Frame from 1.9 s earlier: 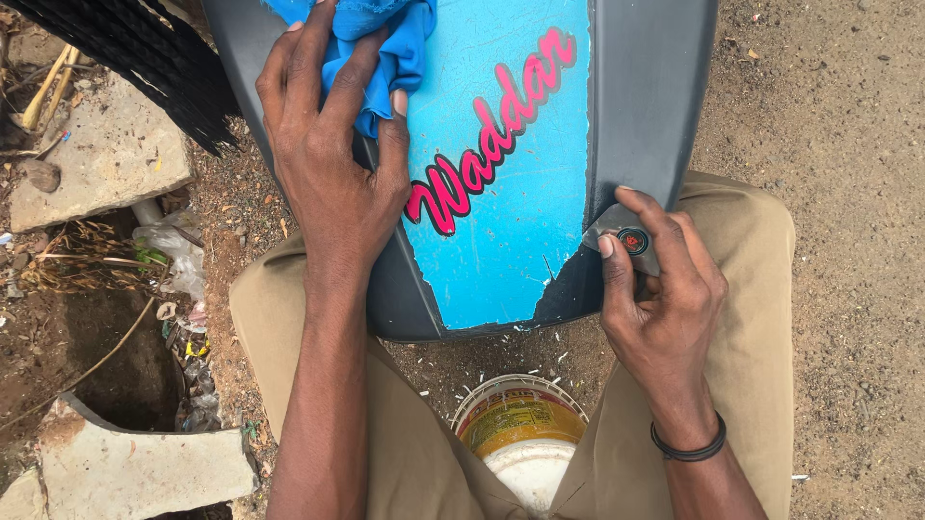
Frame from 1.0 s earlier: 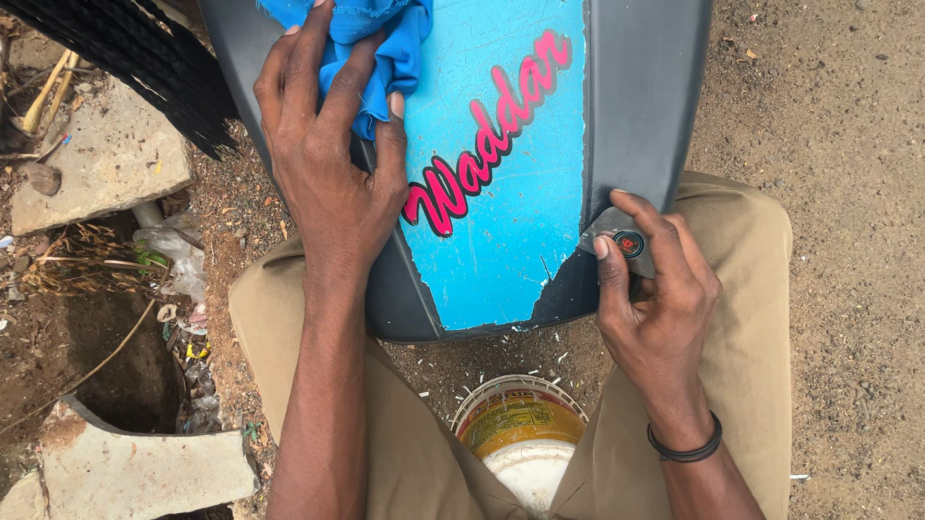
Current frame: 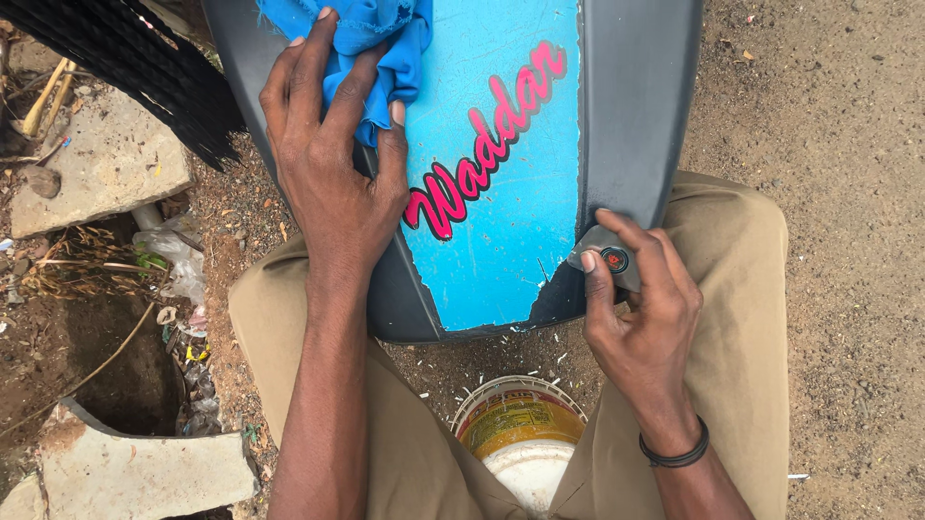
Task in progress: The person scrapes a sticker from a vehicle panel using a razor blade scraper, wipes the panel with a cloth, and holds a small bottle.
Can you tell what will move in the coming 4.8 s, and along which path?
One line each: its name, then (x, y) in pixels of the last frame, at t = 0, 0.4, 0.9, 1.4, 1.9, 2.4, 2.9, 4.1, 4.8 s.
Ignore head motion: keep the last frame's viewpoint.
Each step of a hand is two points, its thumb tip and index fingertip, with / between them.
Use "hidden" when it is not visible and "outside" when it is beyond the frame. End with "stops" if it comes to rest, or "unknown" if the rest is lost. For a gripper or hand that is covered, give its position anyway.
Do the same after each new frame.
right hand: (590, 253)/(603, 211) (596, 242)/(613, 200) (598, 242)/(621, 205) (596, 242)/(618, 205) (604, 253)/(624, 219) (606, 239)/(624, 207) (604, 236)/(615, 206) stops

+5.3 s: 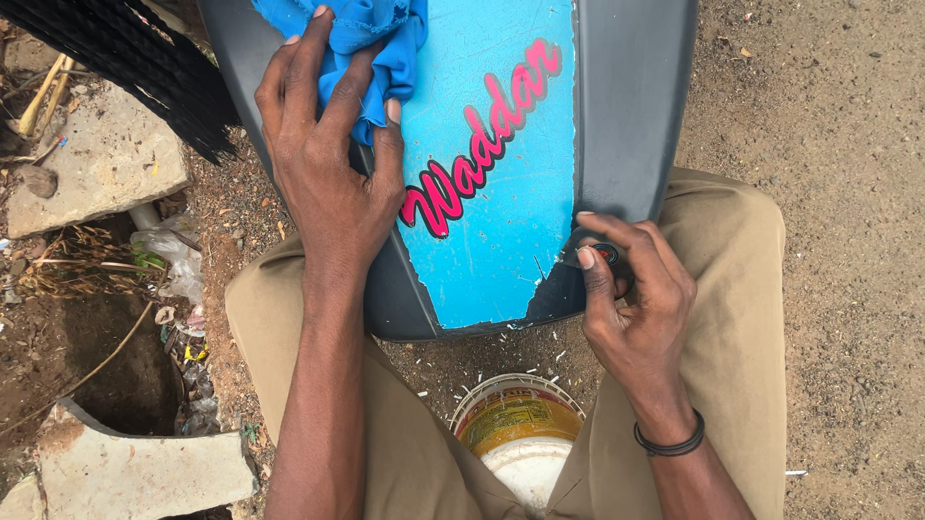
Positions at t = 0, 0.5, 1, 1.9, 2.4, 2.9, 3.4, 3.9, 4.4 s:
blue cloth: (363, 45) (361, 49) (362, 49) (363, 49) (362, 49) (360, 50) (361, 51) (455, 96) (571, 313)
metal razor blade scraper: (597, 256) (593, 252) (610, 238) (610, 252) (606, 253) (608, 251) (606, 249) (681, 255) (735, 247)
left hand: (380, 113)/(375, 63) (379, 114)/(376, 62) (381, 114)/(376, 64) (380, 115)/(377, 65) (378, 119)/(373, 61) (378, 117)/(374, 66) (377, 119)/(372, 64) (473, 166)/(443, 93) (545, 351)/(570, 323)
right hand: (583, 248)/(585, 218) (580, 247)/(582, 217) (599, 237)/(612, 205) (597, 248)/(622, 211) (592, 245)/(616, 211) (594, 244)/(623, 212) (593, 241)/(621, 207) (669, 242)/(709, 217) (727, 234)/(759, 222)

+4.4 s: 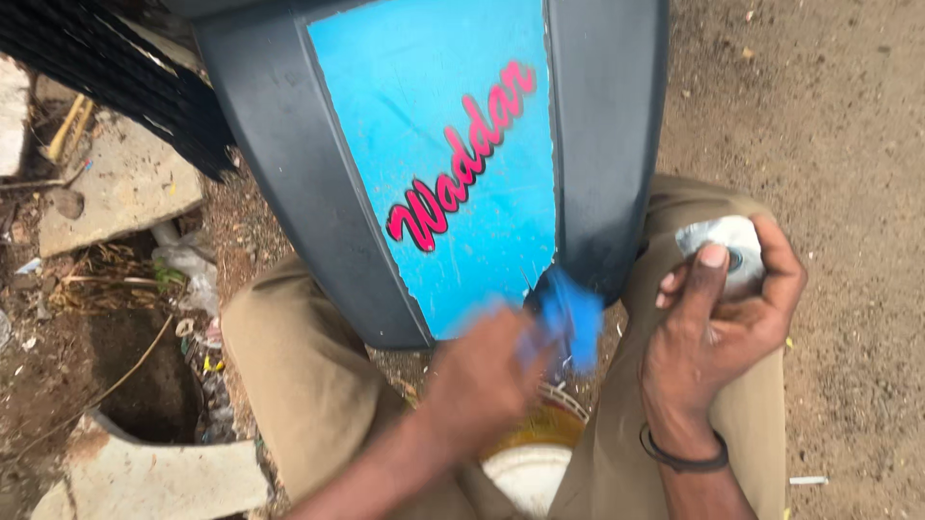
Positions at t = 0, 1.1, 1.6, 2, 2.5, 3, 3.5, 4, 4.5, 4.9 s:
blue cloth: (561, 321) (558, 401) (371, 92) (380, 95) stops
metal razor blade scraper: (723, 254) (657, 252) (599, 255) (588, 254) (595, 256) (583, 259) (592, 261) (586, 260) (586, 264) (594, 259)
left hand: (535, 358)/(559, 330) (553, 402)/(563, 360) (369, 104)/(347, 82) (376, 108)/(361, 93) stops
right hand: (713, 242)/(747, 229) (651, 252)/(680, 220) (584, 253)/(606, 222) (580, 254)/(593, 220) (583, 250)/(602, 218) (575, 254)/(582, 224) (580, 253)/(596, 221) (576, 256)/(587, 223) (575, 260)/(587, 224) (582, 251)/(600, 221)

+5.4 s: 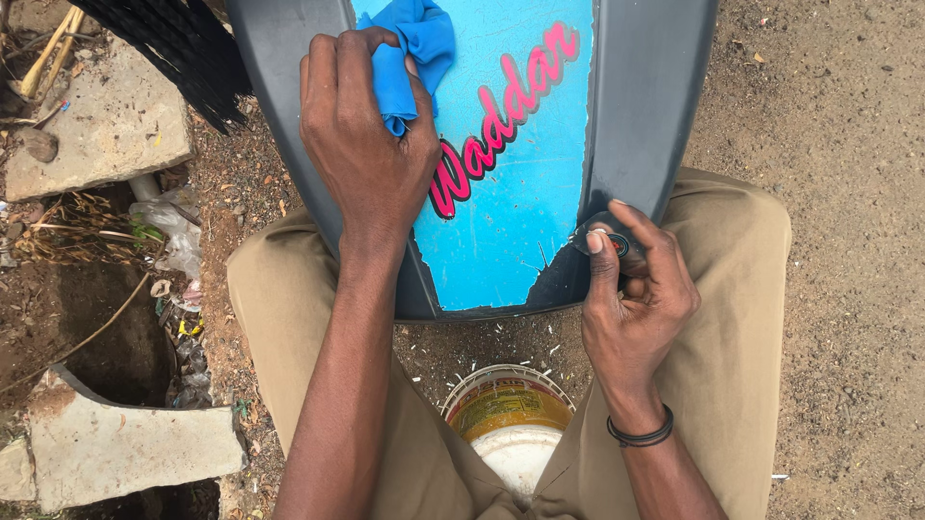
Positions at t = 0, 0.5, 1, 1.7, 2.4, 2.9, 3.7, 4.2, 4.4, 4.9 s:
right hand: (593, 232)/(613, 203) (594, 238)/(613, 207) (606, 230)/(635, 204) (603, 231)/(628, 199) (606, 227)/(634, 199) (606, 229)/(634, 201) (608, 225)/(634, 199) (604, 225)/(628, 199) stops

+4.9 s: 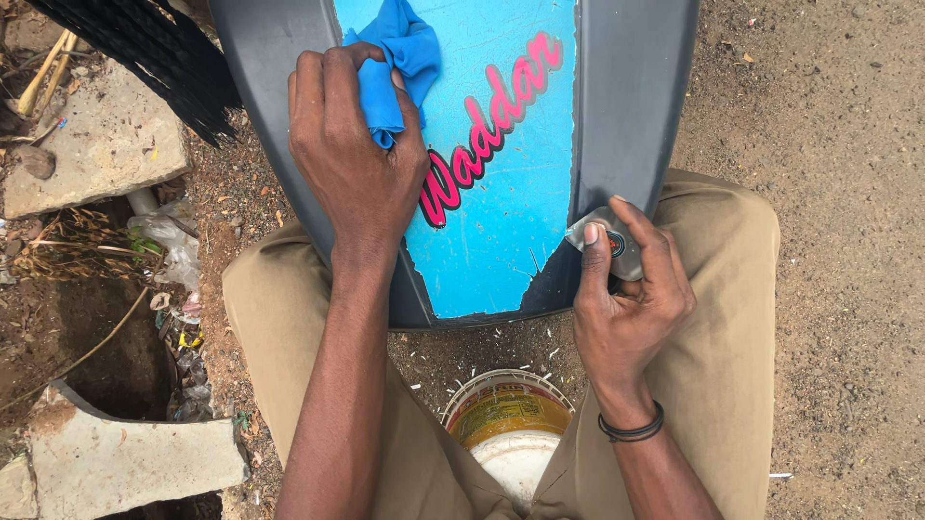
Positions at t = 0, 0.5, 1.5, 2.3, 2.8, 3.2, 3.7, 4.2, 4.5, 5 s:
metal razor blade scraper: (606, 241) (602, 244) (586, 255) (579, 264) (577, 274) (611, 234) (606, 233) stops
right hand: (593, 227)/(616, 197) (591, 233)/(608, 201) (579, 249)/(596, 220) (571, 259)/(586, 233) (567, 272)/(584, 242) (599, 228)/(624, 200) (593, 226)/(615, 196) (596, 221)/(621, 193) (594, 214)/(618, 178) (593, 216)/(610, 183)

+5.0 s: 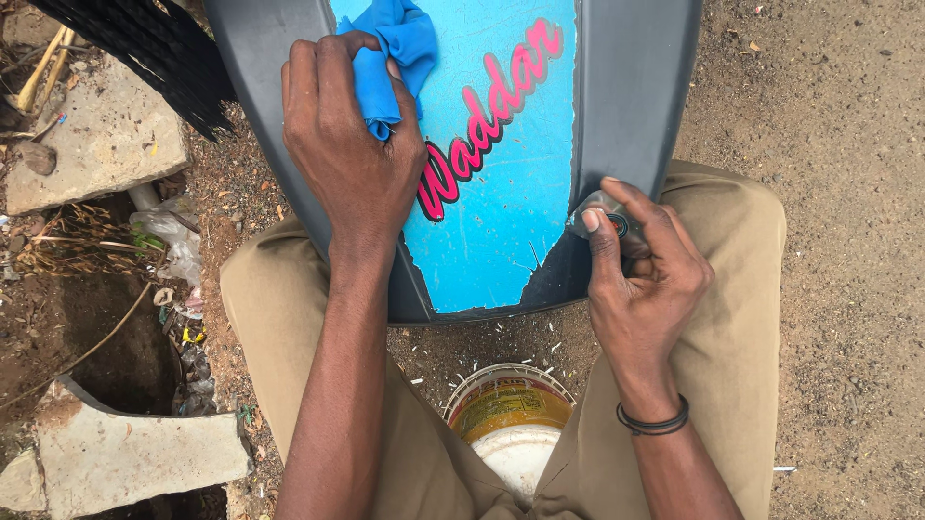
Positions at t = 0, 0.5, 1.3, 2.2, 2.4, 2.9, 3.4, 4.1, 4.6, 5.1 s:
metal razor blade scraper: (606, 222) (608, 220) (592, 233) (577, 256) (575, 259) (611, 256) (607, 229) (608, 223) (601, 229) (599, 233)
right hand: (592, 212)/(610, 178) (596, 208)/(617, 176) (582, 225)/(593, 193) (571, 251)/(581, 224) (566, 256)/(579, 229) (599, 251)/(622, 222) (591, 227)/(621, 193) (590, 220)/(620, 182) (584, 224)/(599, 187) (584, 233)/(608, 198)

